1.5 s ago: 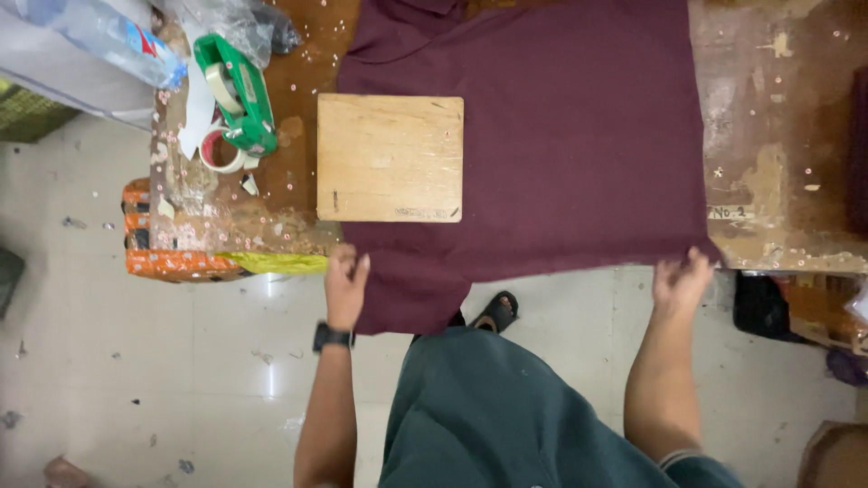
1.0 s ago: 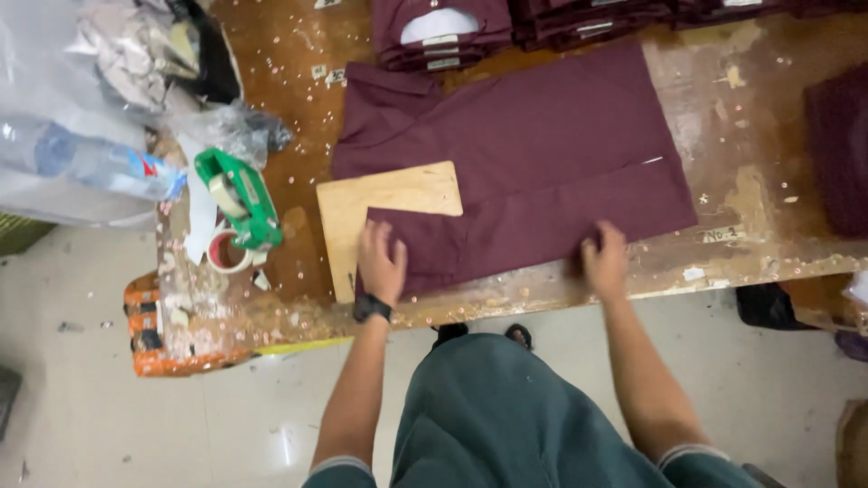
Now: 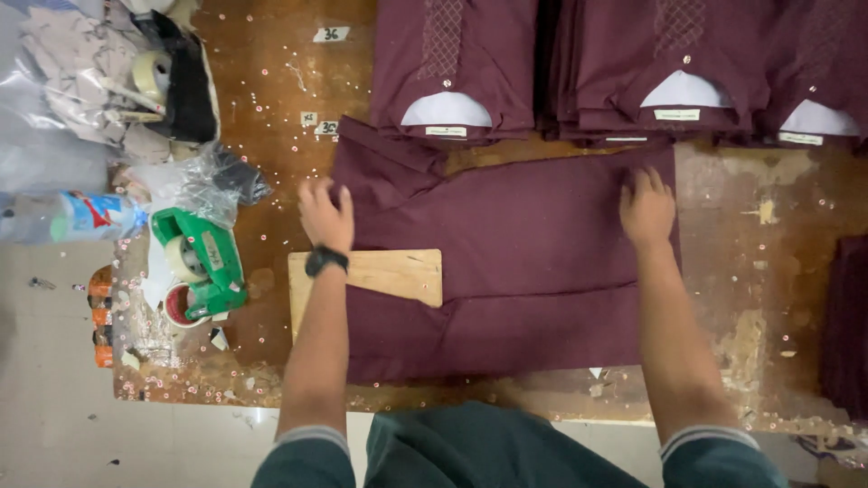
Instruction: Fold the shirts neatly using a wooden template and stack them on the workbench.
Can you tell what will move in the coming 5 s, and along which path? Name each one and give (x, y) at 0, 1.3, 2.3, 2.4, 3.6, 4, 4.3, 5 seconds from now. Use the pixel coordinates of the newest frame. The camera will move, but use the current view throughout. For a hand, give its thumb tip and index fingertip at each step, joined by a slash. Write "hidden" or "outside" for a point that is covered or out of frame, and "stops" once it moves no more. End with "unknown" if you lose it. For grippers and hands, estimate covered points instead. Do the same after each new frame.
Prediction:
wooden template board: (369, 301) (369, 301) (369, 301) (369, 301) (369, 301) (369, 301) (369, 301) (448, 371)
maroon embroidered shirt: (499, 264) (488, 333) (498, 318) (491, 311) (426, 330) (366, 339) (349, 346) (373, 372)
left hand: (346, 189)/(329, 185) (438, 345)/(434, 314) (676, 393)/(683, 365) (676, 382)/(675, 363) (538, 380)/(530, 360) (363, 386)/(366, 378) (333, 393)/(331, 393) (386, 453)/(375, 445)
right hand: (628, 185)/(637, 171) (583, 374)/(599, 357) (693, 270)/(699, 244) (680, 262)/(681, 232) (536, 338)/(533, 333) (315, 353)/(319, 339) (316, 290)/(307, 269) (457, 313)/(435, 317)

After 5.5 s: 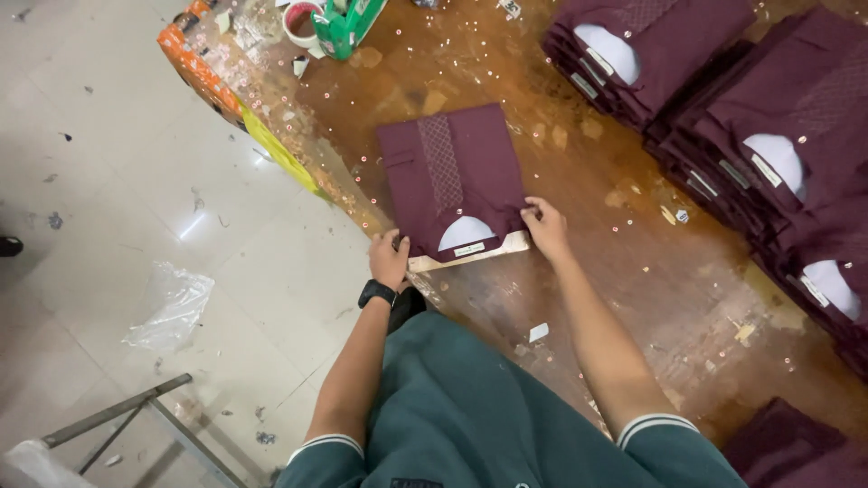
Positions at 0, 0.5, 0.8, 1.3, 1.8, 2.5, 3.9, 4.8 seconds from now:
wooden template board: (468, 252) (468, 254) (475, 250) (498, 300) (613, 308) (625, 312) stops
maroon embroidered shirt: (452, 180) (453, 184) (457, 179) (465, 189) (480, 180) (474, 174) (615, 58) (615, 58)
left hand: (405, 238)/(398, 231) (405, 237)/(397, 235) (390, 179)/(388, 171) (408, 133)/(404, 121) (448, 121)/(434, 100) (451, 124)/(458, 106) (374, 259)/(377, 237) outside
right hand: (525, 212)/(527, 199) (520, 216)/(531, 203) (502, 265)/(500, 265) (517, 350)/(512, 351) (563, 334)/(577, 340) (510, 178)/(513, 175) (434, 254)/(444, 237) (155, 464)/(159, 444)

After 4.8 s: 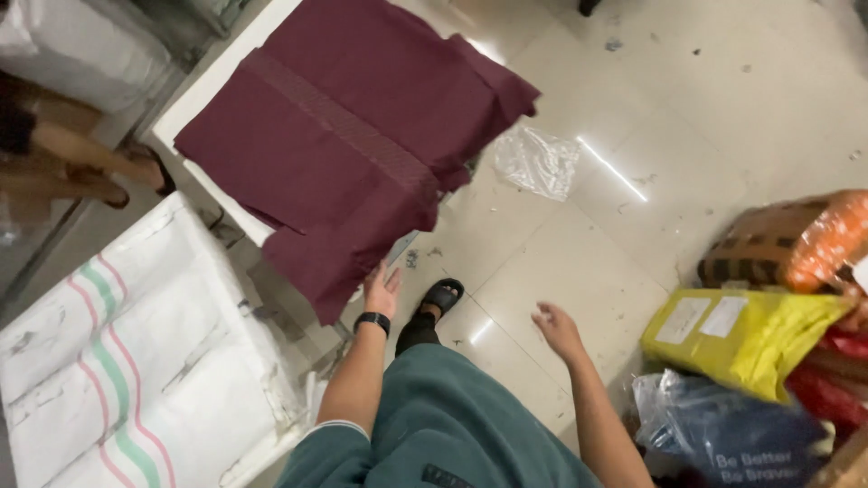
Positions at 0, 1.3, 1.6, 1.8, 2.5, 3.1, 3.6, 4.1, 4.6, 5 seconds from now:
maroon embroidered shirt: (346, 136) outside outside outside outside outside outside stops
left hand: (386, 263)/(381, 266) (726, 341)/(732, 323) outside outside outside outside outside outside outside outside
right hand: (534, 316)/(540, 305) outside outside outside outside outside outside outside outside outside

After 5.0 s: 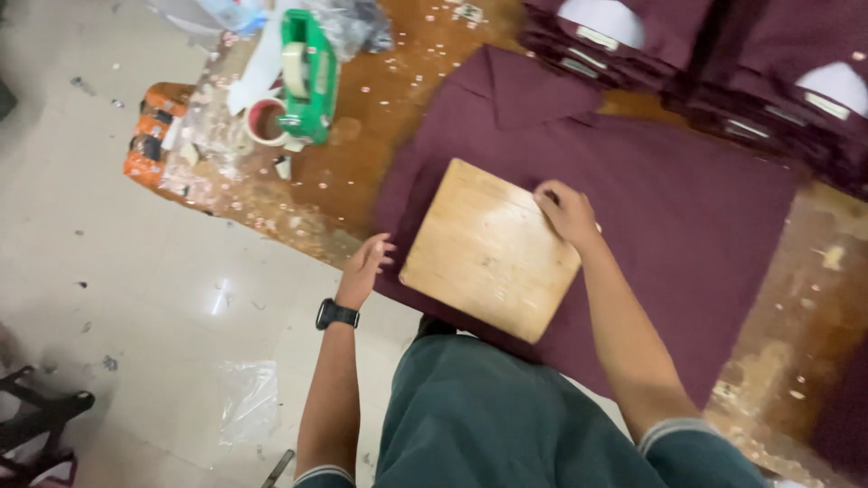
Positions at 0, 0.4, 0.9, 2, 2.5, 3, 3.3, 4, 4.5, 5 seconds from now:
wooden template board: (494, 251) (445, 206) (386, 167) stops
maroon embroidered shirt: (590, 237) (590, 237) (590, 237) (594, 260) (605, 219) (603, 205) (608, 188) (607, 213) (583, 234) (586, 244)
left hand: (379, 245)/(387, 234) (363, 214)/(362, 199) (367, 216)/(351, 200) (418, 330)/(414, 297) (453, 170)/(443, 155) (508, 240)/(514, 224) (488, 120)/(501, 101) (448, 137)/(443, 137) (511, 200)/(507, 173) (546, 257)/(546, 238)
right hand: (539, 196)/(536, 188) (486, 174)/(487, 163) (641, 413)/(658, 420) (663, 413)/(652, 406) (711, 319)/(732, 320) (620, 279)/(637, 261) (752, 234)/(776, 221) (768, 250)/(777, 235) (650, 278)/(668, 259) (636, 257)/(654, 234)

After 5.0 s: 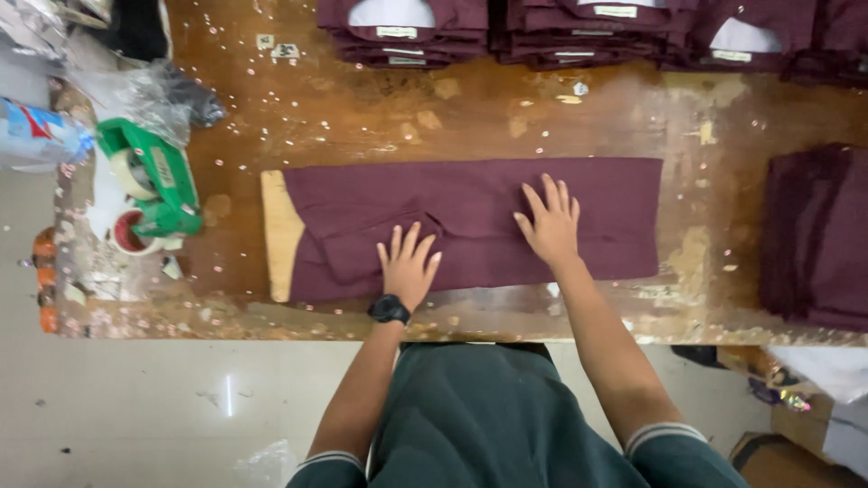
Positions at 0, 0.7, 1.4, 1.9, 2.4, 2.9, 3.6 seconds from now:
maroon embroidered shirt: (472, 226) (465, 222) (447, 225) (444, 226) (442, 225) (435, 215) (438, 215)
left hand: (439, 255)/(433, 237) (644, 283)/(648, 244) (538, 280)/(516, 277) (534, 267)/(530, 271) (506, 208)/(505, 193) (499, 155)/(499, 158) (372, 147)/(351, 118)
right hand: (521, 218)/(528, 190) (643, 173)/(653, 156) (605, 232)/(589, 217) (569, 209)/(567, 207) (557, 222)/(555, 211) (555, 217)/(552, 206) (559, 212)/(554, 202)

